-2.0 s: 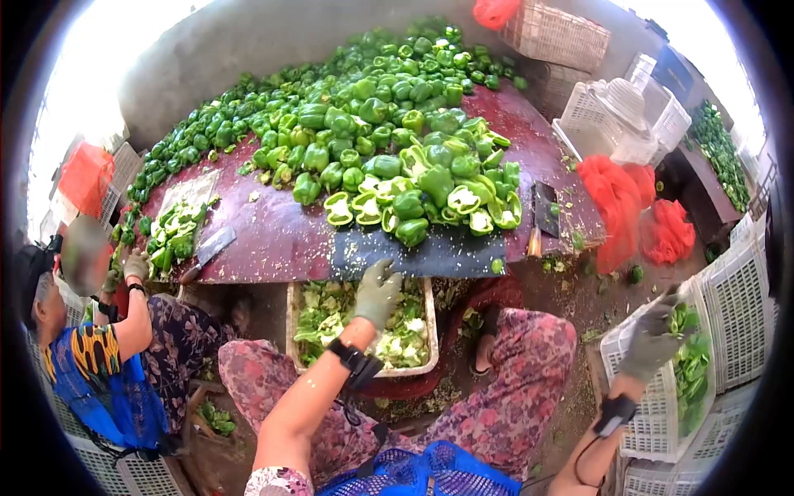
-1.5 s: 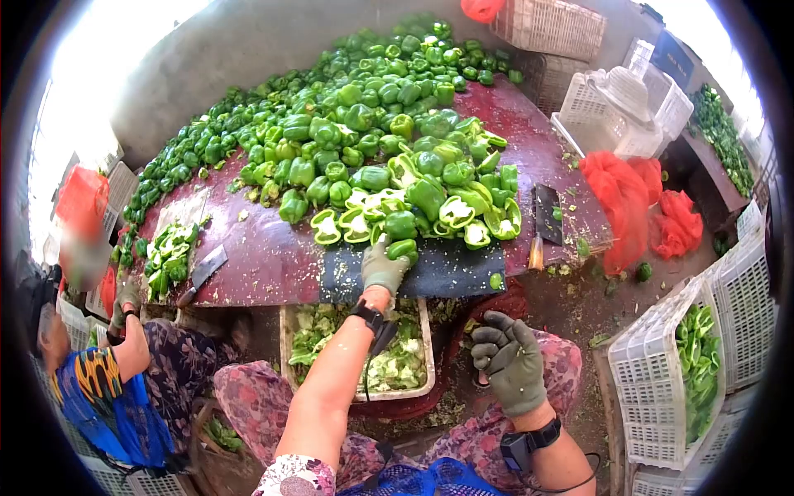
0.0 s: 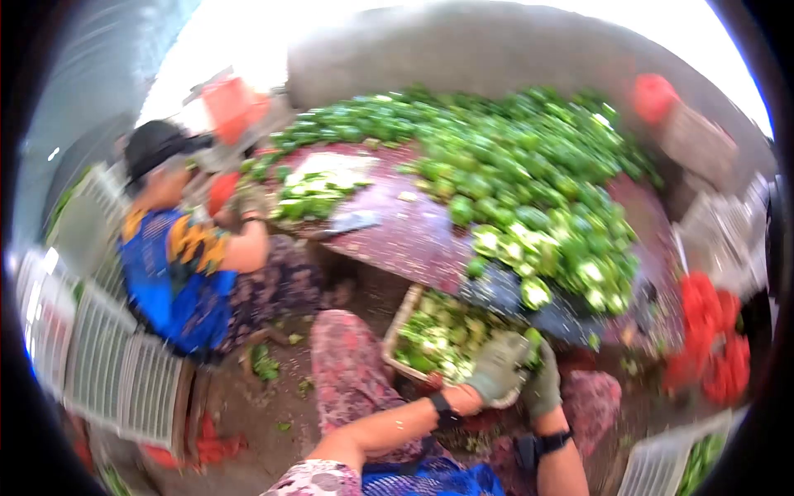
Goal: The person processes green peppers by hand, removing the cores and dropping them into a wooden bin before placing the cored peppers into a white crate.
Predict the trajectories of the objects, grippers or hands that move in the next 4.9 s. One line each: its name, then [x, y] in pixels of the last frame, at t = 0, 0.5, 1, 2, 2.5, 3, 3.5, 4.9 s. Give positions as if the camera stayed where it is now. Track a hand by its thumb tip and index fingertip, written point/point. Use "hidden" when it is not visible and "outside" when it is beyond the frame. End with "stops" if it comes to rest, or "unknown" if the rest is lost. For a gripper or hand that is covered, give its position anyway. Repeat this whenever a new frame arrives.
green pepper half with white core: [531, 347] [519, 369] [519, 378] [516, 375] [509, 366] [531, 363] [555, 359] hidden
large green pepper half: [535, 293] [535, 293] [535, 293] [535, 293] [535, 293] [535, 293] [534, 288] [527, 359]
left hand: [521, 367]/[528, 340] [523, 378]/[516, 360] [524, 399]/[527, 371] [521, 395]/[510, 376] [503, 366]/[489, 355] [484, 330]/[479, 316] [534, 313]/[531, 288] [529, 383]/[527, 350]
right hand: [544, 342]/[528, 335] [536, 356]/[517, 349] [531, 356]/[516, 351] [507, 375]/[508, 355] [519, 351]/[513, 350] [502, 349]/[511, 332] [566, 345]/[551, 340] [545, 357]/[520, 350]

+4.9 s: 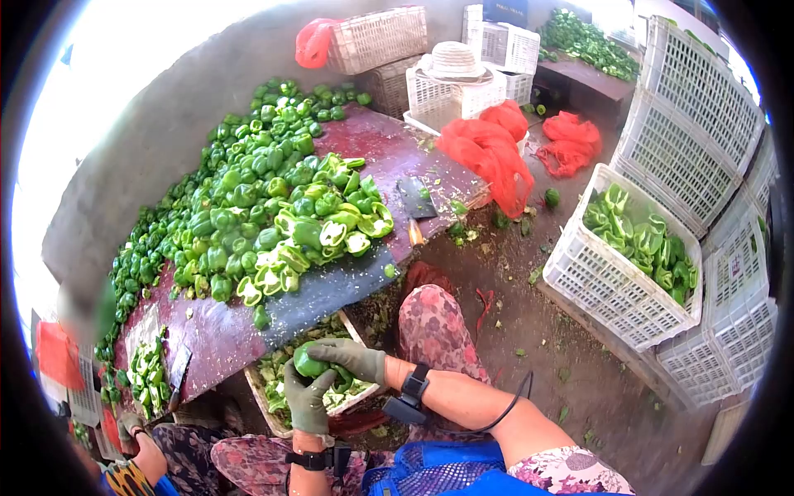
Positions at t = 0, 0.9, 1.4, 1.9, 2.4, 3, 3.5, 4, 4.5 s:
large green pepper half: [310, 360] [310, 358] [316, 362] [314, 354] [313, 363] [308, 348] [298, 353] [640, 197] hidden
left hand: [330, 373]/[307, 353] [327, 369]/[307, 350] [320, 380]/[313, 352] [321, 370]/[310, 349] [320, 379]/[316, 359] [309, 372]/[293, 371] [258, 366]/[268, 344] [236, 369]/[235, 362] [237, 352]/[238, 349]
right hand: [313, 349]/[302, 358] [316, 345]/[306, 358] [318, 346]/[307, 366] [319, 343]/[307, 349] [316, 349]/[307, 360] [312, 342]/[306, 335] [293, 361]/[302, 338] [621, 186]/[651, 171] [286, 327]/[279, 305]

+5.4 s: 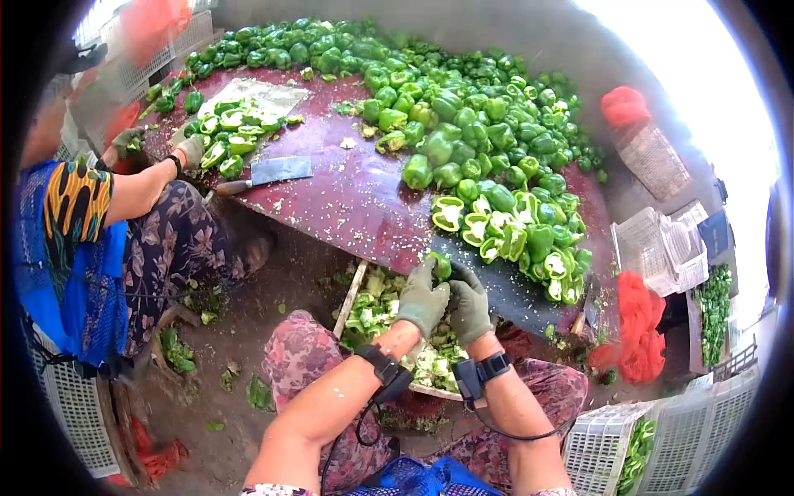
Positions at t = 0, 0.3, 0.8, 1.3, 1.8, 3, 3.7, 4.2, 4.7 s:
small green pepper piece: [439, 265] [467, 284] [467, 314] [466, 309] [485, 305] [429, 315] [479, 310] [656, 413] hidden
left hand: [447, 282]/[435, 259] [469, 301]/[461, 280] [470, 338]/[470, 319] [462, 327]/[462, 314] [456, 344]/[442, 326] [438, 296]/[441, 296] [417, 286]/[434, 282] [411, 286]/[424, 287] [401, 286]/[408, 287]
right hand: [455, 282]/[453, 265] [468, 286]/[462, 281] [473, 308]/[457, 305] [481, 302]/[454, 301] [498, 284]/[495, 280] [453, 330]/[455, 327] [472, 333]/[473, 320] [655, 422]/[664, 413] [565, 443]/[576, 433]

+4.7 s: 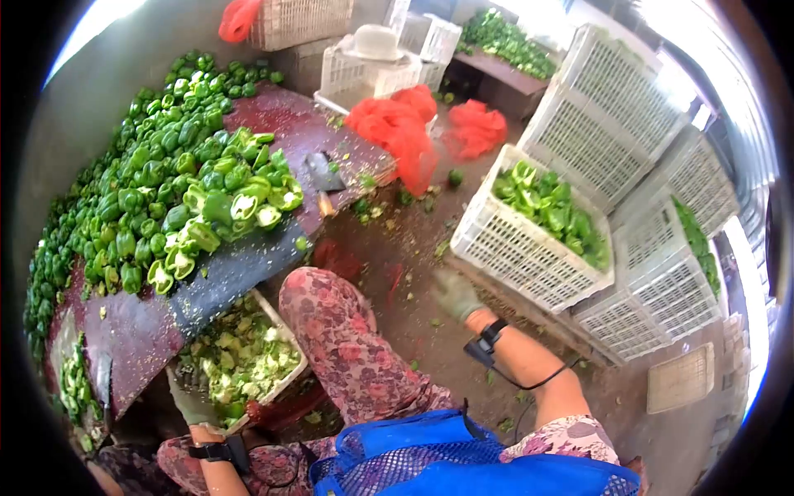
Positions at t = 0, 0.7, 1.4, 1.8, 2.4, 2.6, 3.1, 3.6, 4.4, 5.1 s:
hollow green pepper half: [160, 277] [160, 277] [160, 277] [160, 277] [160, 277] [160, 277] [160, 277] [160, 277] [158, 275] [238, 319]
left hand: [166, 369]/[178, 359] [184, 371]/[191, 367] [193, 365]/[201, 362] [194, 362]/[202, 360] [183, 361]/[182, 354] [181, 359]/[179, 354] [221, 339]/[225, 334] [197, 305]/[190, 298] [174, 284]/[162, 272] [246, 345]/[224, 324]
right hand: [436, 288]/[438, 269] [380, 324]/[376, 316] [373, 325]/[378, 327] [374, 333]/[377, 336] [536, 197]/[553, 191] [513, 180]/[530, 173] [502, 183]/[503, 177] [514, 193]/[516, 175] [373, 224]/[369, 202] [244, 314]/[237, 315]

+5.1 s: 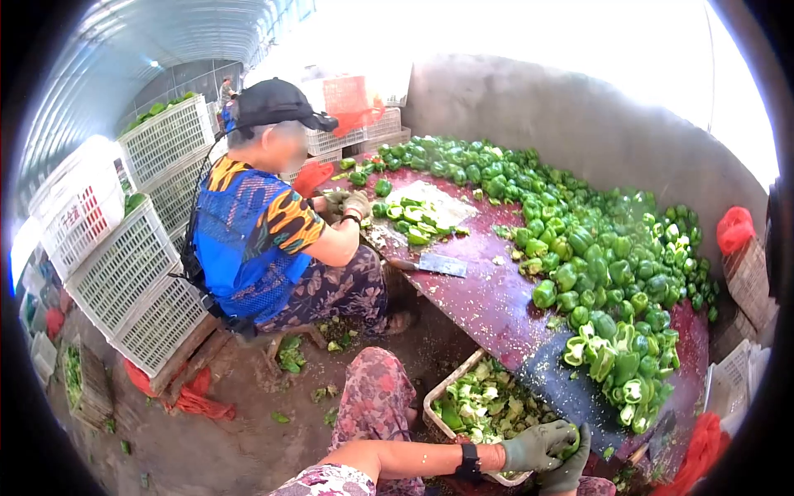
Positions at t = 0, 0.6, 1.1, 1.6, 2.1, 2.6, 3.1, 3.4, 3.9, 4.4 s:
hollow green pepper half: [568, 441] [539, 456] [535, 456] [536, 449] [552, 436] outside hidden hidden hidden hidden
small green pepper half: [627, 413] [627, 413] [627, 413] [627, 413] [627, 413] [627, 413] [627, 413] [625, 409] [580, 403] [503, 417]
left hand: [558, 461]/[574, 440] [516, 477]/[543, 451] [514, 476]/[533, 461] [519, 470]/[537, 449] [508, 410]/[504, 391] [519, 390]/[526, 381] [530, 385]/[532, 385] [534, 397]/[534, 400] [543, 392]/[544, 404] [514, 403]/[524, 402]
right hand: [564, 439]/[560, 430] [553, 446]/[545, 432] [550, 445]/[539, 435] [523, 447]/[545, 420] [583, 426]/[575, 415] outside [646, 473]/[657, 463] [622, 406]/[634, 405] [578, 408]/[581, 396] [503, 424]/[516, 418]

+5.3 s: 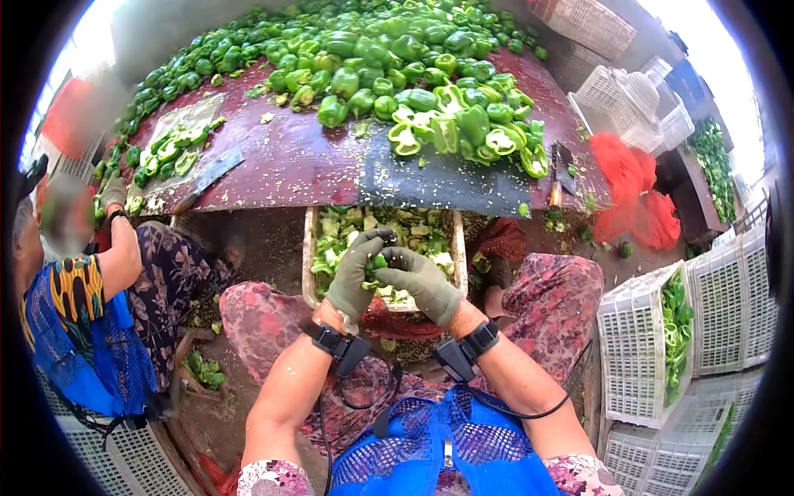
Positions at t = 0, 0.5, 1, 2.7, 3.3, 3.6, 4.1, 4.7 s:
small green pepper half: [377, 263] [382, 259] [384, 243] [366, 253] [363, 255] [370, 238] [383, 243] [383, 259]
left hand: [373, 243]/[388, 235] [375, 245]/[377, 235] [362, 218]/[371, 224] [372, 241]/[369, 234] [354, 232]/[359, 238] [357, 224]/[364, 234] [389, 238]/[378, 242] [370, 228]/[382, 238]
right hand: [386, 277]/[374, 264] [386, 272]/[375, 261] [396, 250]/[378, 237] [373, 265]/[362, 245] [349, 287]/[349, 249] [369, 252]/[368, 248] [386, 249]/[383, 236] [413, 257]/[388, 243]

